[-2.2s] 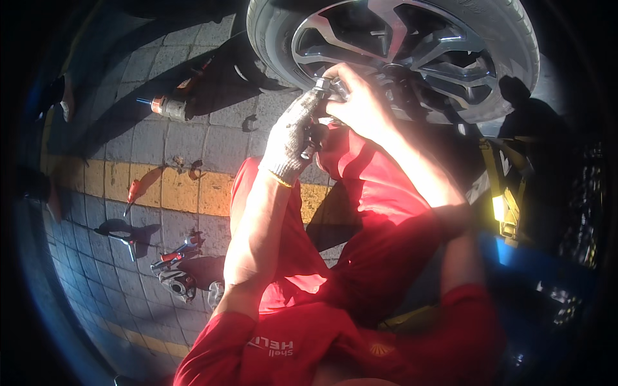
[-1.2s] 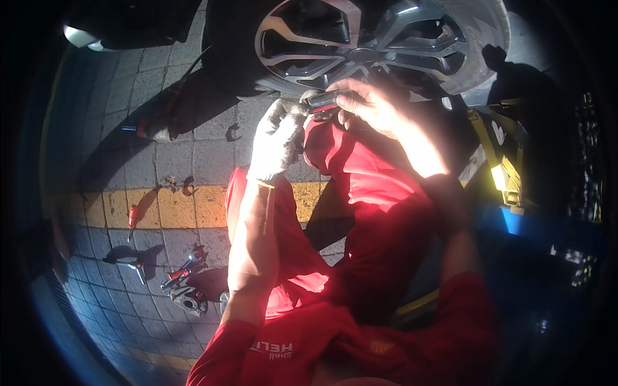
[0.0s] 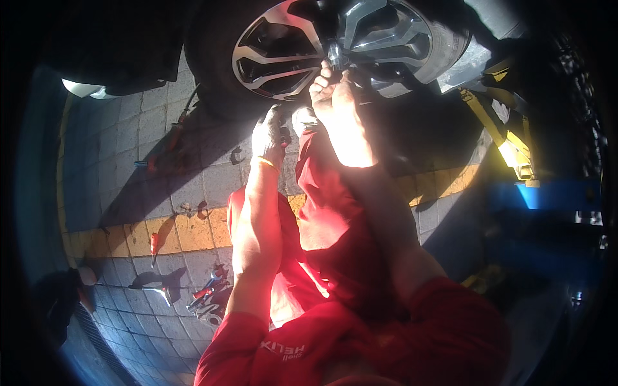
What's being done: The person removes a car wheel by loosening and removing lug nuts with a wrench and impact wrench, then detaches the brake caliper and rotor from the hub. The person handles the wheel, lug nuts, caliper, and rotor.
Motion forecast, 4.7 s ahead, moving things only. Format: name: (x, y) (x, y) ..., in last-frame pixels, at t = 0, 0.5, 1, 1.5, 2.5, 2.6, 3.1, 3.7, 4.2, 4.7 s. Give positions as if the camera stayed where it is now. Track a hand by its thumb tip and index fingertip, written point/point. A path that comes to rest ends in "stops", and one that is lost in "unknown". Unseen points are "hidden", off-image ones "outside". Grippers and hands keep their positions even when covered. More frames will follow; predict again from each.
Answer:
chrome socket wrench: (335, 58) (333, 65) (335, 66) (336, 66) (338, 65) (336, 62) (336, 55) (289, 106) (353, 75) (359, 64)
handful of lug nuts: (284, 137) (276, 133) (266, 133) (263, 135) (261, 135) (261, 132) (269, 130) (282, 131) (288, 126) (293, 123)
left hand: (277, 106)/(279, 111) (276, 108)/(277, 116) (254, 105)/(263, 113) (249, 109)/(263, 113) (245, 110)/(255, 114) (246, 108)/(255, 113) (246, 109)/(256, 112) (264, 99)/(275, 107) (264, 96)/(284, 91) (273, 96)/(292, 95)
right hand: (350, 69)/(323, 62) (349, 63)/(327, 67) (330, 67)/(337, 71) (353, 63)/(334, 69) (351, 58)/(335, 61) (347, 59)/(329, 63) (344, 53)/(334, 62) (294, 113)/(287, 101) (358, 90)/(353, 82) (363, 65)/(360, 60)

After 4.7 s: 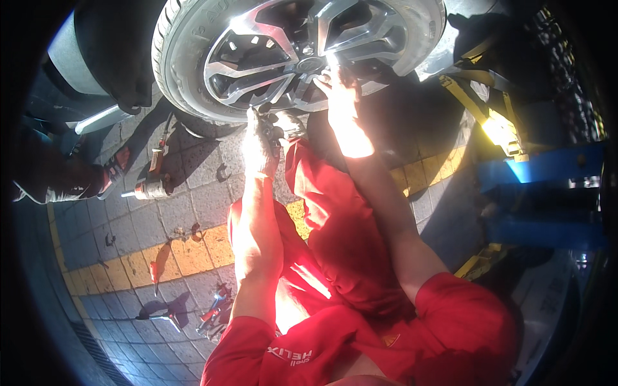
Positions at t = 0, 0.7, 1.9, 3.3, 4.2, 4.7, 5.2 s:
chrome socket wrench: (333, 64) (334, 67) (332, 65) (333, 66) (331, 64) (286, 111) (299, 116)
chrome lug nut: hidden hidden (252, 111) (250, 112) (261, 106) (264, 109) (286, 106)
handful of lug nuts: (273, 133) (265, 139) (267, 141) (266, 143) (270, 138) (268, 138) (289, 139)
left hand: (249, 109)/(269, 104) (237, 112)/(255, 106) (245, 114)/(254, 111) (247, 115)/(256, 110) (259, 111)/(265, 105) (248, 113)/(256, 105) (274, 112)/(277, 102)
right hand: (338, 65)/(333, 59) (341, 65)/(331, 71) (339, 68)/(332, 76) (344, 65)/(321, 66) (329, 62)/(328, 62) (297, 122)/(294, 111) (301, 137)/(297, 114)

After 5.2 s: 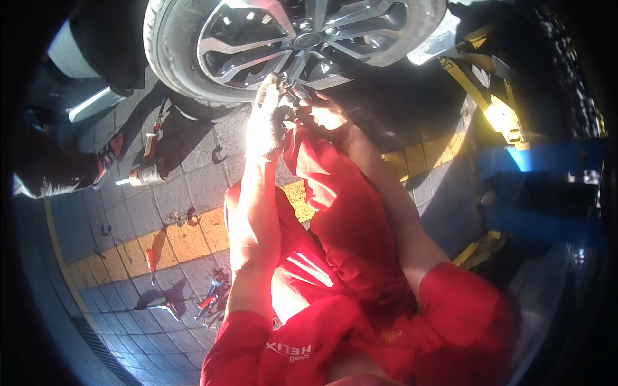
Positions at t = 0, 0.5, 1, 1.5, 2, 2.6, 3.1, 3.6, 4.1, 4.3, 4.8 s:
chrome socket wrench: (297, 93) (325, 54) (327, 54) (332, 48) (331, 52) (328, 51) (331, 55) (329, 55) stops
handful of lug nuts: (287, 116) (274, 119) (272, 117) (279, 111) (274, 118) stops
left hand: (271, 88)/(275, 78) (263, 91)/(269, 86) (257, 91)/(263, 89) (259, 94)/(269, 96) (256, 95)/(266, 101) stops
right hand: (300, 115)/(295, 91) (326, 59)/(323, 57) (334, 52)/(326, 56) (336, 49)/(336, 52) (343, 52)/(332, 54) (341, 49)/(333, 52) (341, 54)/(324, 58) (337, 54)/(323, 64) stops

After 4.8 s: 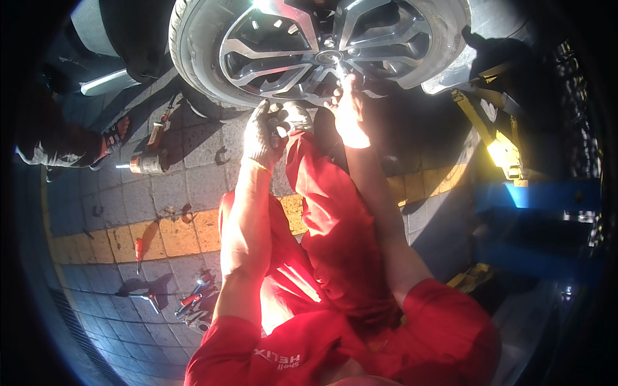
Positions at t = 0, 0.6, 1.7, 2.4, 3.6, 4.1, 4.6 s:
chrome socket wrench: (341, 71) (343, 73) (316, 89) (316, 81) (316, 86) (315, 82) (317, 87)
left hand: (264, 101)/(278, 107) (277, 103)/(283, 104) (265, 97)/(278, 97) (299, 88)/(301, 95) (306, 80)/(313, 86) (313, 82)/(314, 87) (308, 80)/(316, 89)
right hand: (352, 75)/(336, 83) (349, 76)/(341, 82) (318, 97)/(307, 101) (328, 89)/(317, 87) (326, 89)/(305, 94) (336, 86)/(313, 91) (330, 91)/(310, 95)

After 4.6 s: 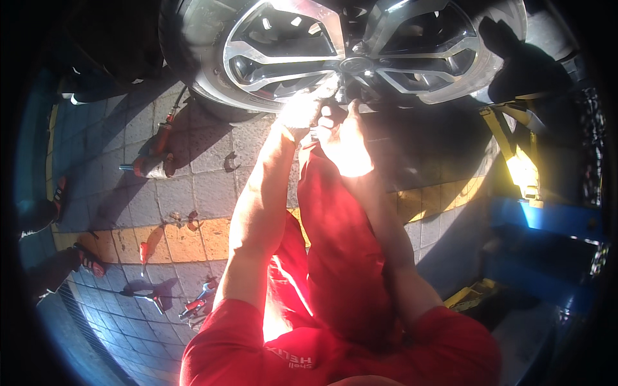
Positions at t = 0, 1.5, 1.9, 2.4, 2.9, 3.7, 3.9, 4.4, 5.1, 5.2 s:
chrome socket wrench: (340, 94) (344, 99) (320, 107) (347, 120) (336, 135) (343, 127) (326, 101) (323, 73) (331, 75) (330, 77)
chrome lug nut: hidden (289, 126) (300, 121) (319, 113) (316, 138) (323, 96) (323, 76) hidden hidden hidden
left hand: (330, 87)/(338, 95) (281, 87)/(292, 94) (289, 107)/(294, 100) (316, 120)/(320, 106) (316, 144)/(313, 124) (326, 104)/(319, 106) (314, 87)/(320, 91) (311, 93)/(310, 78) (322, 69)/(327, 86) (318, 68)/(320, 90)
right hand: (354, 99)/(331, 103) (351, 113)/(342, 116) (337, 115)/(334, 107) (370, 120)/(365, 115) (350, 137)/(339, 131) (349, 147)/(333, 140) (323, 119)/(318, 112) (313, 81)/(328, 73) (325, 86)/(331, 86) (345, 89)/(318, 92)

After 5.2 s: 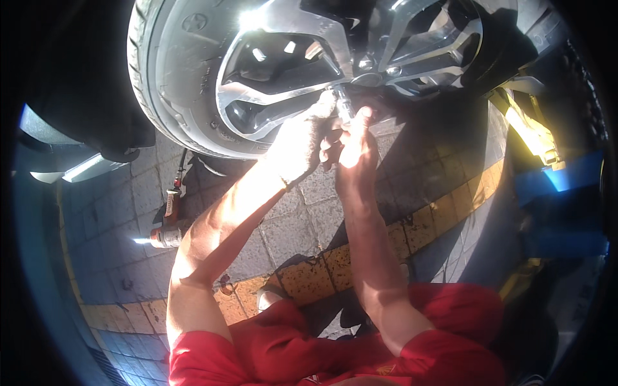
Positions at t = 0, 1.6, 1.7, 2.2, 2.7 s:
chrome socket wrench: (344, 104) (344, 102) (346, 101) (329, 102) (322, 102)
left hand: (329, 97)/(337, 121) (333, 97)/(343, 107) (330, 96)/(341, 104) (306, 119)/(310, 101) unknown
right hand: (364, 113)/(335, 124) (353, 106)/(334, 118) (334, 112)/(344, 109) (325, 112)/(334, 118) (314, 108)/(325, 122)

